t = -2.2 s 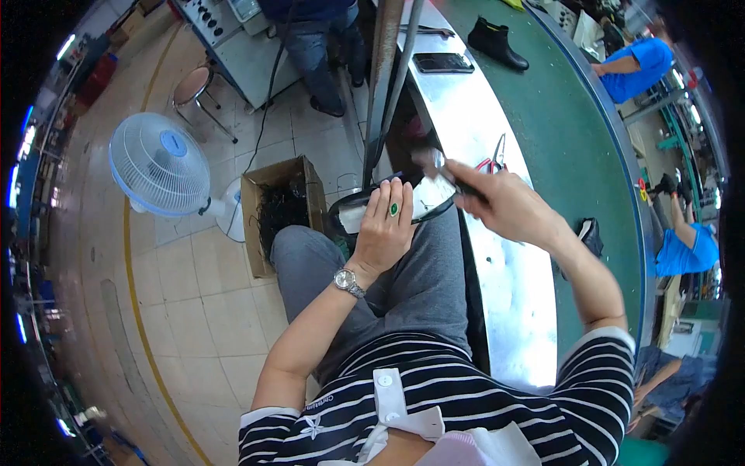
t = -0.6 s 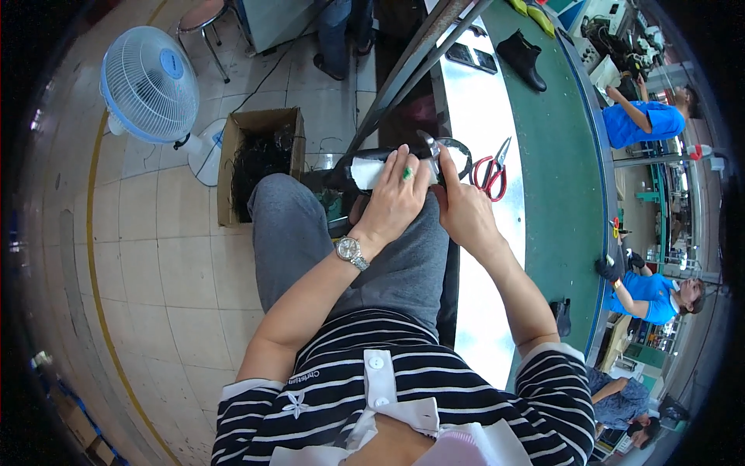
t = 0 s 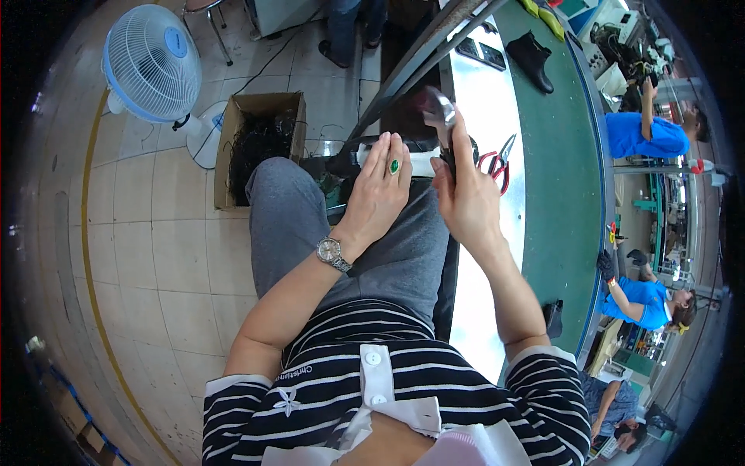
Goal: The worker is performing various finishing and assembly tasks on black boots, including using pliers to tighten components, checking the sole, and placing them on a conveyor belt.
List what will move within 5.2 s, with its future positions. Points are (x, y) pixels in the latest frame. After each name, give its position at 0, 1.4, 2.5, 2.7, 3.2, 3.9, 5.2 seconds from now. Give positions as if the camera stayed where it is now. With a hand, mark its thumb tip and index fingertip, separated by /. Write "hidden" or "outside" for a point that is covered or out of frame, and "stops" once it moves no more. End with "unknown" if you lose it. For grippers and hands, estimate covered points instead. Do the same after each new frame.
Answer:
black ankle boot with white insole: (407, 160) (326, 202) (355, 212) (351, 219) (356, 217) (357, 217) (364, 210)
dark-handled lasting pliers: (445, 134) (407, 216) (362, 219) (310, 191) (355, 163) (347, 190) (310, 256)
left hand: (397, 175)/(400, 146) (300, 191)/(298, 196) (343, 180)/(358, 163) (349, 191)/(356, 167) (354, 189)/(350, 165) (359, 217)/(352, 172) (371, 268)/(373, 232)
right hand: (435, 174)/(448, 115) (410, 230)/(403, 186) (393, 239)/(365, 194) (376, 204)/(320, 147) (391, 176)/(361, 140) (393, 200)/(359, 165) (365, 257)/(320, 221)

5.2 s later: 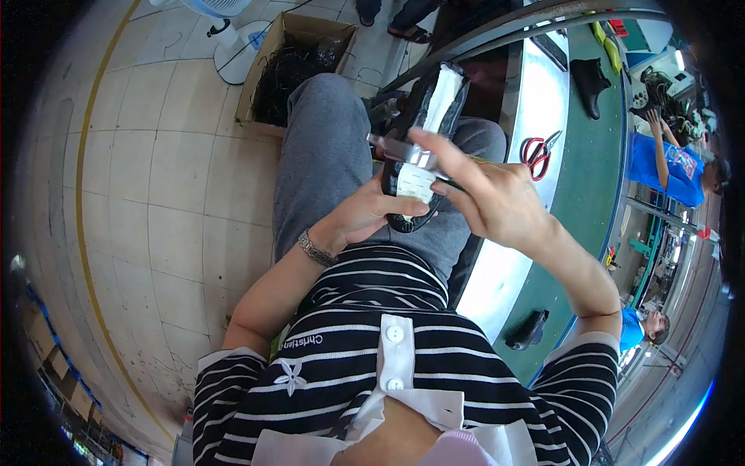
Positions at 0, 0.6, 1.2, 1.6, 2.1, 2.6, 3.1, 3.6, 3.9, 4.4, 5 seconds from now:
black ankle boot with white insole: (425, 146) (420, 145) (413, 149) (402, 153) (420, 160) (410, 189) (385, 201) (423, 216) (414, 178) (551, 192) (569, 231)
dark-handled lasting pliers: (419, 157) (411, 159) (425, 109) (445, 79) (486, 210) (445, 255) (435, 248) (502, 254) stops
left hand: (420, 207)/(424, 172) (423, 208)/(428, 190) (423, 213)/(424, 183) (425, 126)/(423, 122) (417, 226)/(416, 115) (437, 192)/(415, 151) (389, 136)/(410, 171) (433, 135)/(442, 176) (460, 102)/(498, 175) (465, 141)/(458, 133) (474, 195)/(489, 168)
right hand: (438, 187)/(418, 130) (453, 198)/(417, 148) (454, 150)/(433, 101) (462, 102)/(446, 59) (497, 209)/(480, 200) (440, 240)/(436, 273) (431, 256)/(437, 269) (503, 254)/(516, 244) (450, 247)/(471, 194) (555, 221)/(548, 219) (580, 145)/(580, 140)

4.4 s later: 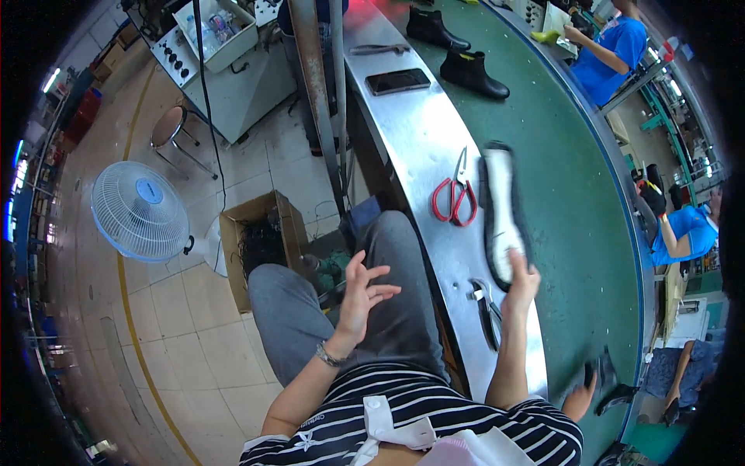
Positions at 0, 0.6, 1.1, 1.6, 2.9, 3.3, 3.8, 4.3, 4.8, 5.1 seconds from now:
black ankle boot with white insole: (504, 213) (564, 226) stops
black ankle boot with white insole: (471, 75) (471, 75) (470, 80) (486, 107) (299, 315) (319, 303) (307, 302) (313, 305) (319, 303) (322, 303)
dark-handled lasting pliers: (485, 312) (485, 312) (485, 312) (485, 312) (498, 311) (410, 291) (327, 270) (335, 277) (312, 226) (288, 239)
black zip tie: hidden hidden hidden hidden (284, 288) (311, 271) stops
left hand: (357, 268)/(363, 254) (423, 284)/(417, 255) (417, 282)/(411, 256) (417, 254)/(397, 220) (285, 298)/(301, 288) (309, 284)/(294, 265) (295, 251)/(298, 238) (298, 254)/(295, 238) stops
right hand: (511, 251)/(510, 249) (497, 140)/(497, 133) (462, 73)/(465, 67) (519, 87)/(519, 81) (495, 298)/(497, 287) (414, 303)/(407, 264) (326, 275)/(335, 246) (343, 288)/(335, 245) (339, 256)/(314, 216) (327, 252)/(287, 213)

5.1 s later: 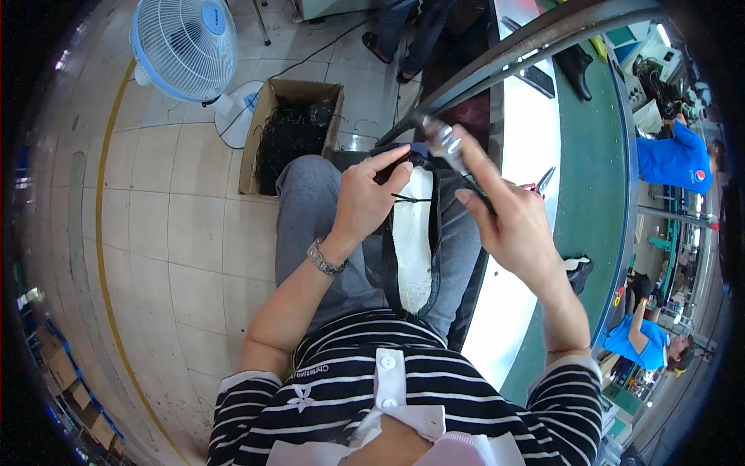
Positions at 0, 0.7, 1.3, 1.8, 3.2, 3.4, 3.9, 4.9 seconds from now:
black ankle boot with white insole: (412, 236) (404, 235) (394, 234) (392, 236) (398, 234) (398, 234) (398, 234) (440, 150)
dark-handled lasting pliers: (460, 163) (449, 160) (506, 281) hidden hidden (505, 299) (514, 283) (522, 210)
red-handled scissors: (539, 185) (539, 185) (539, 185) (533, 201) (523, 277) (530, 228) (552, 213) (552, 213)
black zip tie: (411, 199) (407, 192) (393, 189) (393, 188) (371, 206) (253, 120) hidden hidden
left hand: (409, 165)/(406, 147) (411, 189)/(405, 148) (403, 185)/(407, 144) (393, 203)/(376, 166) (394, 195)/(394, 189) (319, 102)/(318, 70) (433, 239)/(446, 203) (480, 135)/(460, 122)
right hand: (470, 195)/(465, 135) (456, 189)/(459, 127) (497, 292)/(520, 275) (519, 204)/(536, 206) (496, 262)/(496, 268) (520, 225)/(528, 223) (516, 268)/(535, 261) (513, 202)/(508, 166)

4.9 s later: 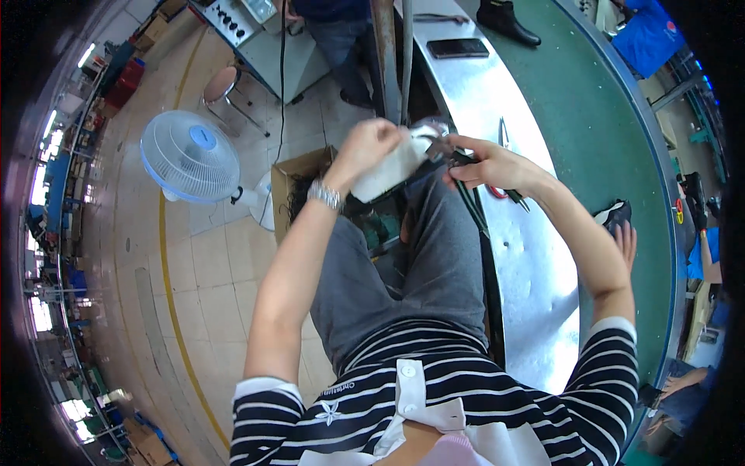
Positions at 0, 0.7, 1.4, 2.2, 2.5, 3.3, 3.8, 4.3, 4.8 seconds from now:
black ankle boot with white insole: (393, 163) (413, 187) (411, 183) (408, 180) (412, 180) (409, 179) (408, 178) (402, 179) (408, 202)
dark-handled lasting pliers: (463, 172) (445, 180) (463, 169) (438, 138) (425, 142) (405, 164) (396, 175) (381, 163) (427, 168)
left hand: (403, 132)/(391, 131) (421, 211)/(416, 165) (429, 199)/(423, 163) (427, 201)/(417, 167) (427, 196)/(420, 175) (389, 201)/(388, 168) (395, 202)/(387, 173) (388, 210)/(346, 159) (392, 238)/(333, 186)
right hand: (456, 170)/(441, 142) (458, 208)/(452, 165) (456, 176)/(456, 146) (447, 168)/(443, 117) (443, 168)/(438, 114) (433, 184)/(411, 136) (419, 196)/(403, 147) (402, 191)/(389, 141) (444, 179)/(432, 146)

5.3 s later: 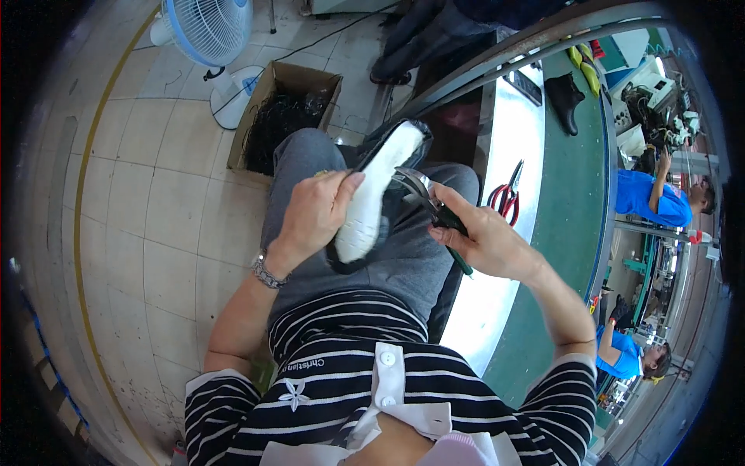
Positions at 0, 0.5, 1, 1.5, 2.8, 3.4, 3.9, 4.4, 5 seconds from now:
black ankle boot with white insole: (375, 196) (394, 202) (389, 204) (388, 204) (394, 206) (393, 200) (390, 197) (395, 206) (465, 198)
dark-handled lasting pliers: (435, 212) (413, 212) (427, 208) (410, 141) (397, 192) (382, 233) (394, 210) (476, 260) (492, 268)
left hand: (361, 177)/(350, 188) (377, 207)/(378, 193) (391, 173)/(389, 149) (399, 178)/(392, 149) (388, 211)/(372, 175) (393, 261)/(396, 244) (391, 265)/(390, 240) (414, 222)/(387, 164) (440, 254)/(462, 157)
right hand: (435, 232)/(434, 190) (427, 241)/(403, 196) (455, 234)/(419, 189) (425, 161)/(409, 112) (416, 218)/(393, 159) (421, 244)/(379, 206) (407, 225)/(382, 179) (463, 273)/(482, 248) (463, 277)/(489, 253)

